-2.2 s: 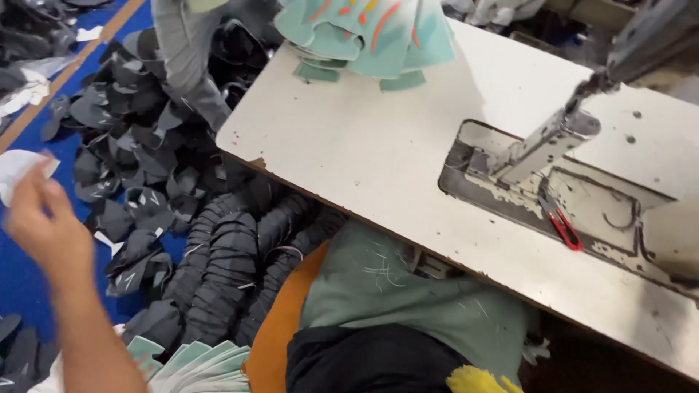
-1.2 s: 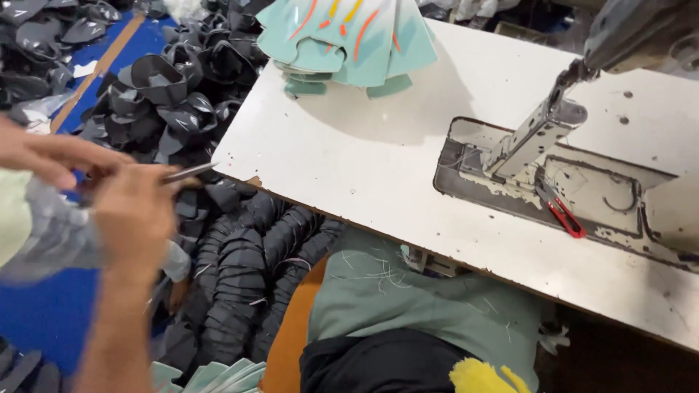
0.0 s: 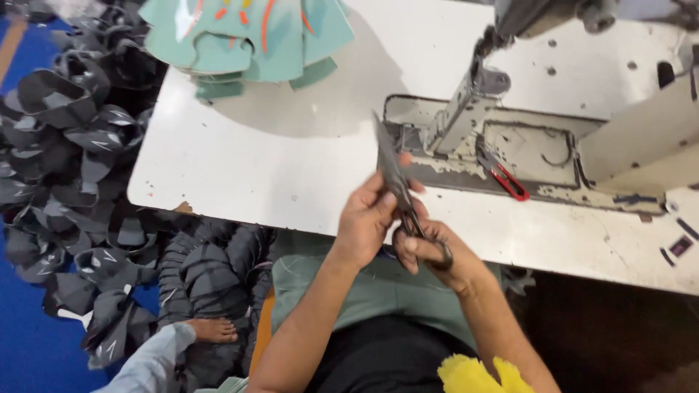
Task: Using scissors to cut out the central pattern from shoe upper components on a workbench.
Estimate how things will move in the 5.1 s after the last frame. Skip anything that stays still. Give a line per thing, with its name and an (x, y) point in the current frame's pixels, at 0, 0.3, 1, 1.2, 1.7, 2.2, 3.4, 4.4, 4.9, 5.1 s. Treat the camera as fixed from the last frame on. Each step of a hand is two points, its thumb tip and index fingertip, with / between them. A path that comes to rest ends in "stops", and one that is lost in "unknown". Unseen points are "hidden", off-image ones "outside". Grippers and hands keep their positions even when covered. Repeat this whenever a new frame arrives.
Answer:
large black-handled scissors: (404, 196) (408, 191) (402, 191) (410, 184) (426, 174) (419, 173) (416, 177) (418, 175) (425, 177) (424, 176)
stack of mint and white shoe uppers: (246, 35) (246, 35) (311, 15) (393, 21) (432, 21) stops
left hand: (390, 190)/(401, 156) (348, 135)/(329, 100) outside (370, 5)/outside (336, 106)/(325, 87) (309, 235)/(288, 214) (326, 243)/(309, 223) (322, 236)/(299, 214) (344, 253)/(328, 229) (346, 262)/(332, 237)
right hand: (407, 243)/(402, 246) (404, 228)/(409, 231) (403, 223)/(408, 227) (407, 218)/(410, 222) (418, 210)/(420, 215) (416, 215)/(416, 216) (411, 215)/(414, 220) (415, 215)/(417, 220) stops

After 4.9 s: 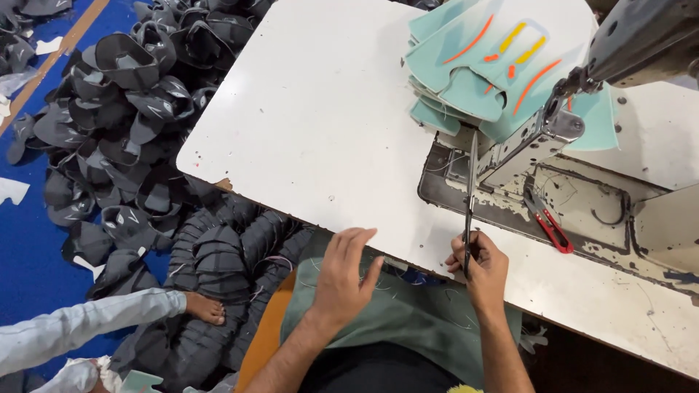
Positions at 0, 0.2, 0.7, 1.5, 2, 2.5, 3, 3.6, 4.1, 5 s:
stack of mint and white shoe uppers: hidden hidden hidden hidden hidden (180, 129) (261, 107) (271, 121) (281, 143) (242, 187)
left hand: (380, 258)/(371, 230) (384, 266)/(378, 238) (386, 268)/(382, 242) (310, 114)/(265, 77) (344, 166)/(315, 127) (394, 267)/(378, 231) (283, 174)/(245, 133) (292, 223)/(265, 216) (318, 192)/(265, 169) (324, 254)/(322, 235)

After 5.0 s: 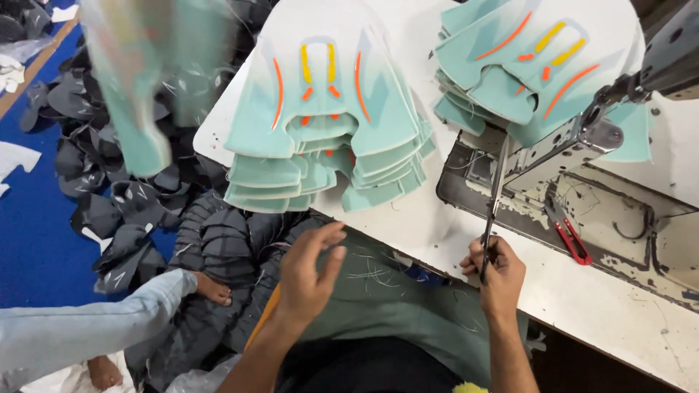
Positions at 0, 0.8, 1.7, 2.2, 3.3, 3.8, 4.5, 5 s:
large black-handled scissors: (493, 210) (492, 212) (422, 241) (429, 245) (429, 262) (434, 259) (442, 258) (436, 261)
single mint and white shoe upper: (147, 66) (293, 66) (390, 158) (391, 165) (402, 185) (408, 186) (424, 186) (424, 194)
left hand: (340, 246)/(338, 226) (260, 108)/(209, 89) (367, 217)/(362, 193) (375, 227)/(371, 205) (377, 238)/(377, 215) (377, 230)/(378, 216) (381, 227)/(385, 213) (376, 224)/(379, 206)
right hand: (475, 243)/(473, 249) (473, 248)/(472, 252) (416, 318)/(405, 281) (403, 311)/(406, 287) (418, 295)/(415, 288) (423, 305)/(423, 297) (429, 311)/(431, 302) (434, 315)/(434, 310)

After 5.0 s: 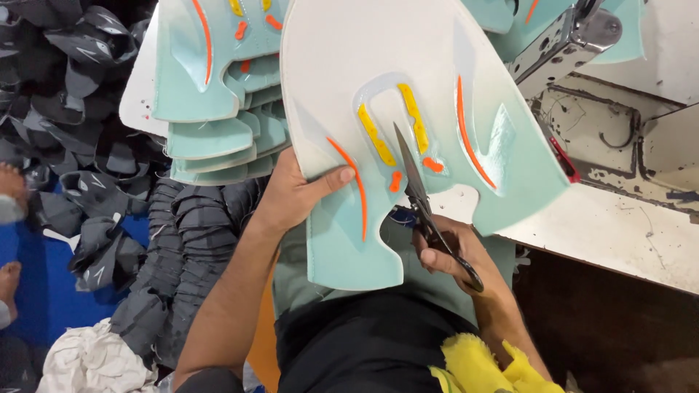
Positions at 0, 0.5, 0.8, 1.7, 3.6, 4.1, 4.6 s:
large black-handled scissors: (419, 201) (421, 204) (419, 203) (390, 175) (371, 155) (367, 146) (368, 139)
single mint and white shoe upper: (395, 129) (404, 140) (402, 140) (371, 123) (349, 97) (338, 81) (338, 70)
left hand: (348, 173)/(349, 152) (355, 179)/(358, 159) (355, 180)/(359, 161) (331, 164)/(320, 131) (400, 191)/(408, 185) (395, 178)/(398, 177) (396, 170)/(395, 171)
right hand: (424, 256)/(423, 250) (417, 260)/(425, 256) (415, 255)/(423, 254) (385, 231)/(400, 227) unknown

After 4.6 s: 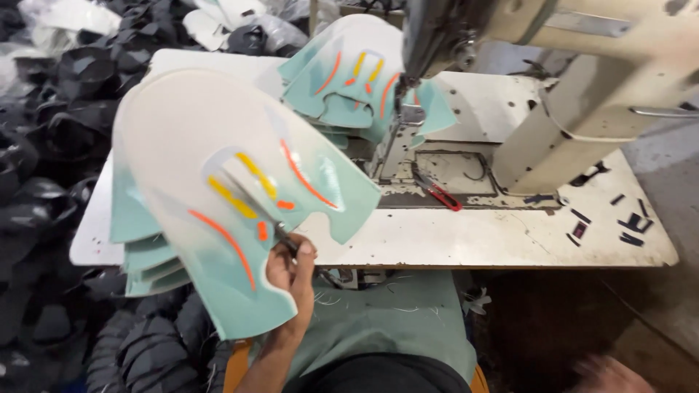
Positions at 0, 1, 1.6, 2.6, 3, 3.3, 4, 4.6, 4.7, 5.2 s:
large black-handled scissors: (280, 231) (341, 259) (310, 254) (325, 260) (320, 257) (310, 249) (277, 225) (269, 232) (272, 233) (273, 237)
single mint and white shoe upper: (242, 191) (325, 204) (284, 207) (298, 229) (296, 240) (290, 238) (282, 227) stops
left hand: (307, 248)/(309, 249) (268, 283)/(272, 265) (240, 223)/(220, 198) (262, 249)/(249, 225) (254, 241)/(241, 212) (249, 252)/(234, 223) (220, 270)/(220, 255) (219, 268)/(214, 252) (209, 261)/(195, 241) (215, 267)/(199, 247)
right hand: (508, 346)/(497, 338) (341, 309)/(334, 294) (340, 289)/(317, 295) (332, 299)/(340, 299) (316, 297)/(315, 280) (312, 301)/(304, 283) (308, 293)/(305, 279) (298, 305)/(295, 304) stops

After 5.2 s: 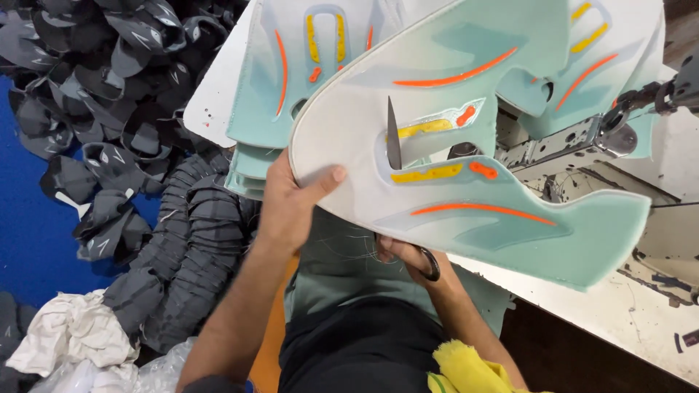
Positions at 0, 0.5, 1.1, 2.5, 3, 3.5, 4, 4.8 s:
large black-handled scissors: (394, 155) (394, 154) (403, 150) (410, 173) (407, 178) (407, 182) (414, 191) (420, 184)
single mint and white shoe upper: (428, 151) (423, 135) (415, 123) (415, 162) (415, 171) (415, 178) (413, 198) (400, 209)
left hand: (338, 164)/(325, 129) (345, 174)/(333, 134) (353, 173)/(348, 143) (367, 177)/(364, 158) (368, 186)/(368, 169) (371, 191)/(371, 174) (367, 195)/(367, 178) (363, 186)/(371, 167)
right hand: (389, 241)/(385, 236) (389, 241)/(384, 232) (398, 236)/(395, 222) (400, 231)/(399, 207) (398, 221)/(394, 195) (411, 219)/(402, 198) (419, 220)/(407, 204) (430, 228)/(425, 221)

